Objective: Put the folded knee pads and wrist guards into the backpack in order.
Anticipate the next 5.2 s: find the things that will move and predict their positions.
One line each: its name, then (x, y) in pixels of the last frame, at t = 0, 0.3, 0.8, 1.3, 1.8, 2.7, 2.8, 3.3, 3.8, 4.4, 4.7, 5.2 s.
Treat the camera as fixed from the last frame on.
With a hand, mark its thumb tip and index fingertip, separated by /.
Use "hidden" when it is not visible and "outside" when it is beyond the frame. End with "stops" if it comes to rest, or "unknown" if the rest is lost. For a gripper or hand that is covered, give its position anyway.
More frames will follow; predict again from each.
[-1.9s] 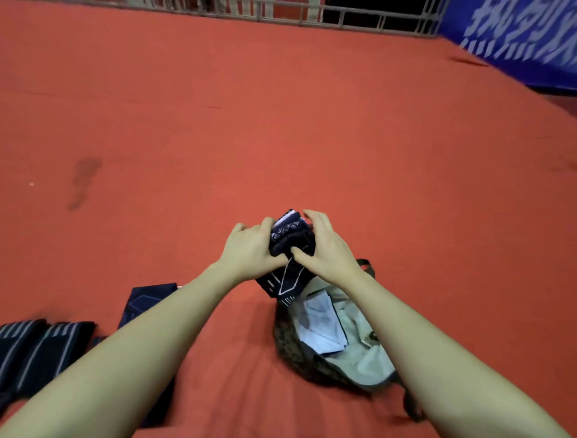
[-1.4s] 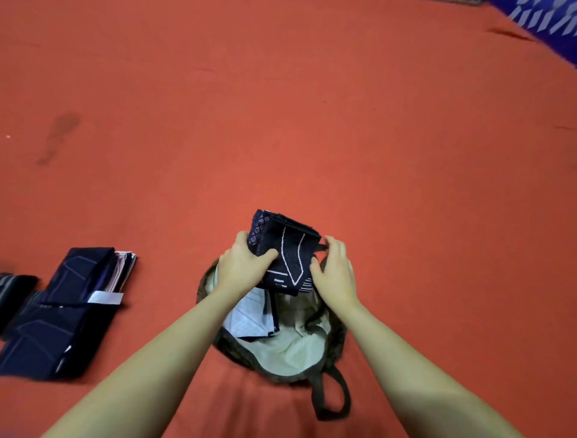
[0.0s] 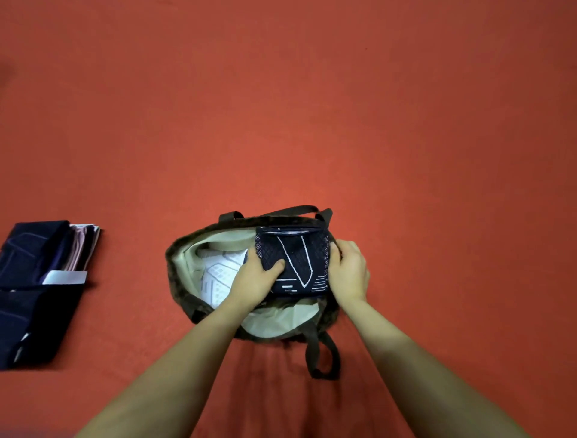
folded black knee pads with white lines: (292, 260) (291, 262) (294, 267) (290, 267) stops
folded navy knee pads with white tag: (45, 256) (45, 256) (45, 256) (45, 256) (45, 256) (45, 256) (45, 256) (45, 256) (53, 260) (64, 259) (53, 256) (42, 215)
leopard-print bag with pale lining: (254, 278) (254, 273) (257, 273) (255, 274) (250, 270) (261, 275) (265, 275) (276, 275) stops
left hand: (282, 259)/(268, 246) (282, 261)/(254, 239) (315, 287)/(317, 255) (308, 285)/(313, 254) (298, 293)/(298, 255) (239, 238)/(242, 221) (210, 233)/(216, 218) (33, 213)/(51, 199) (38, 244)/(28, 219) (51, 244)/(46, 220) (41, 240)/(39, 217) (18, 187)/(8, 160)
right hand: (337, 244)/(331, 248) (332, 238)/(329, 240) (328, 265)/(322, 246) (333, 250)/(325, 234) (325, 229)/(323, 232) (279, 225)/(275, 210) (254, 220)/(251, 203) (86, 206)/(85, 201) (48, 240)/(85, 212) (53, 251)/(74, 230) (51, 249)/(65, 229) (35, 201)/(59, 171)

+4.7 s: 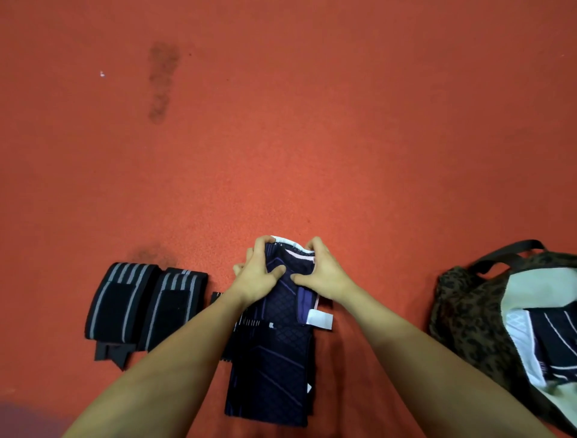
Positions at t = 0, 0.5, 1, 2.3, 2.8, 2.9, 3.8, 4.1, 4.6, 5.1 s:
folded navy knee pads with white tag: (284, 282) (351, 258) (547, 310) (546, 343) (552, 346) (544, 345) (551, 350) (528, 342) (536, 349) (537, 348)
leopard-print bag with pale lining: (512, 334) (512, 334) (512, 334) (513, 324) (521, 327) (522, 326) (529, 324) (525, 324) (511, 320) (533, 331)
left hand: (282, 265)/(275, 238) (341, 227)/(324, 192) (552, 271)/(512, 235) (486, 318)/(484, 276) (498, 326)/(513, 288) (500, 326)/(508, 290) (502, 337)/(510, 283) (484, 331)/(503, 279) (481, 349)/(477, 316) (505, 340)/(502, 290)
right hand: (292, 277)/(305, 256) (358, 245)/(377, 210) (568, 288)/outside (559, 319)/(559, 297) (552, 323)/(553, 299) (543, 320)/(548, 298) (517, 334)/(527, 288) (488, 325)/(505, 281) (498, 371)/(491, 306) (497, 372)/(485, 305)

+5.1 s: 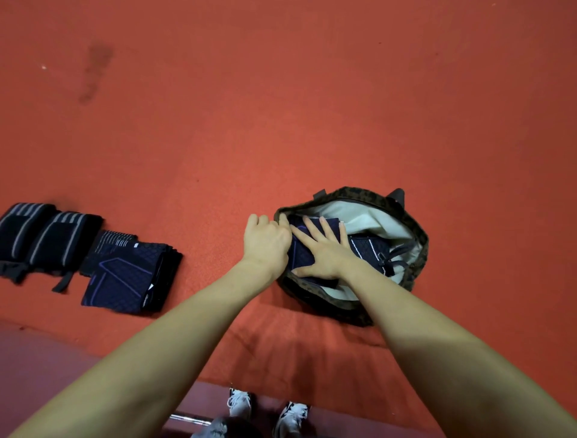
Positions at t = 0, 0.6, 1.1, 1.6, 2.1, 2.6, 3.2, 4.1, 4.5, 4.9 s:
folded navy knee pads with purple lines: (132, 278) (132, 278) (132, 278) (131, 281) (135, 285) (129, 286) (184, 191) (375, 251) (367, 258) (369, 260)
leopard-print bag with pale lining: (352, 255) (345, 255) (335, 255) (335, 255) (335, 255) (335, 255) (335, 255) (335, 255) (335, 255) (330, 258)
left hand: (281, 238)/(280, 202) (281, 235)/(279, 211) (197, 197)/(204, 179) (127, 262)/(133, 231) (136, 268)/(142, 242) (131, 272)/(134, 247) (178, 175)/(185, 132) (369, 220)/(357, 210) (378, 254)/(377, 226) (382, 264)/(389, 230)
right hand: (292, 271)/(291, 224) (295, 249)/(294, 224) (237, 201)/(233, 194) (136, 265)/(165, 238) (140, 275)/(163, 260) (131, 273)/(153, 250) (197, 176)/(214, 151) (386, 218)/(393, 209) (380, 229)/(390, 220) (403, 259)/(407, 247)

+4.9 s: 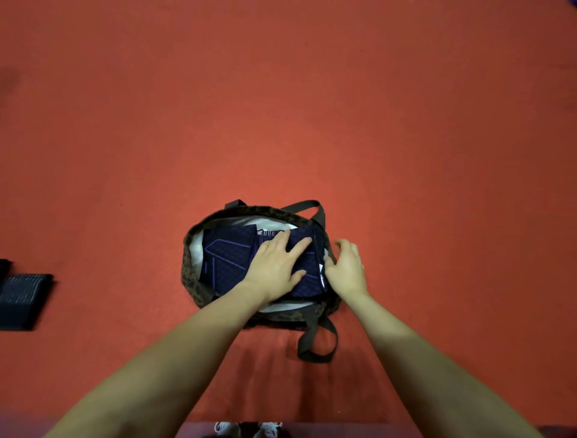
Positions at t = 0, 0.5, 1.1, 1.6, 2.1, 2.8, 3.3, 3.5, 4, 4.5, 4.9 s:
small black wristband with dashed stripes: (23, 302) (23, 302) (23, 302) (23, 302) (23, 302) (23, 302) (23, 302) (23, 302) (23, 302) (18, 303) outside
leopard-print bag with pale lining: (261, 266) (261, 261) (260, 261) (254, 260) (255, 255) (258, 254) (284, 263) stops
left hand: (305, 267)/(308, 232) (305, 266)/(312, 233) (313, 292)/(323, 260) (306, 284)/(318, 257) (289, 280)/(300, 251) (285, 261)/(292, 240) (168, 222)/(178, 208) (62, 229)/(83, 217) outside (7, 293)/(20, 265) outside
right hand: (329, 258)/(333, 245) (336, 244)/(333, 244) (340, 277)/(346, 276) (343, 239)/(342, 257) (324, 219)/(327, 227) (318, 222)/(321, 221) (212, 215)/(210, 213) (119, 215)/(120, 211) (7, 268)/(21, 254) (21, 290)/(20, 281) outside

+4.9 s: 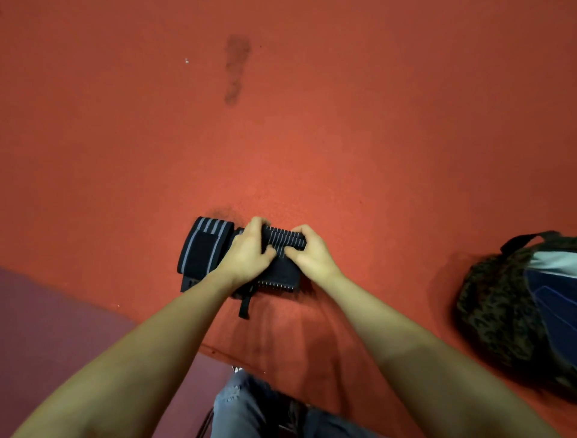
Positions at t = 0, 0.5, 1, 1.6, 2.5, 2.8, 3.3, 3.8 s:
small black wristband with dashed stripes: (280, 258) (245, 259) (241, 265) (285, 226) outside outside outside outside
black wrist wrap with gray stripes: (243, 271) (243, 271) (242, 283) (283, 238) outside outside outside outside
left hand: (273, 245)/(272, 225) (238, 244)/(235, 227) (241, 248)/(248, 225) (282, 207)/(284, 187) outside outside outside outside
right hand: (287, 248)/(288, 237) (250, 248)/(263, 226) (245, 256)/(257, 244) (293, 220)/(305, 207) outside outside outside outside

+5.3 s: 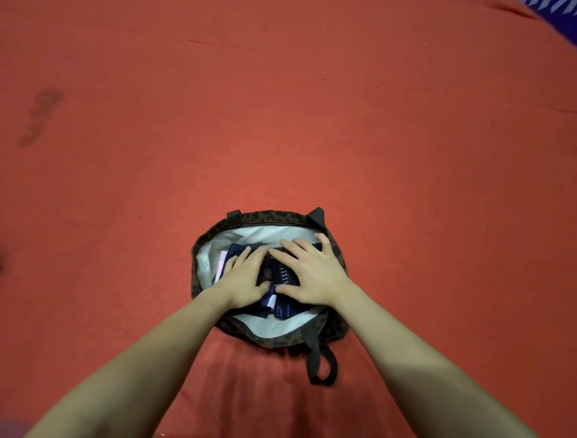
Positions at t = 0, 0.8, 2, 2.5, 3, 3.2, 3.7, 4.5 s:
small black wristband with dashed stripes: (293, 274) (326, 264) (342, 273) stops
black wrist wrap with gray stripes: (276, 273) (300, 269) (307, 274) stops
black wrist wrap with gray stripes: outside outside outside outside outside outside (6, 298) (55, 247)
left hand: (268, 281)/(267, 246) (266, 287)/(264, 251) (111, 217)/(120, 208) outside outside outside outside outside
right hand: (278, 287)/(274, 251) (275, 272)/(275, 253) (157, 219)/(150, 220) (19, 213)/(14, 217) outside outside outside (10, 241)/(28, 230)

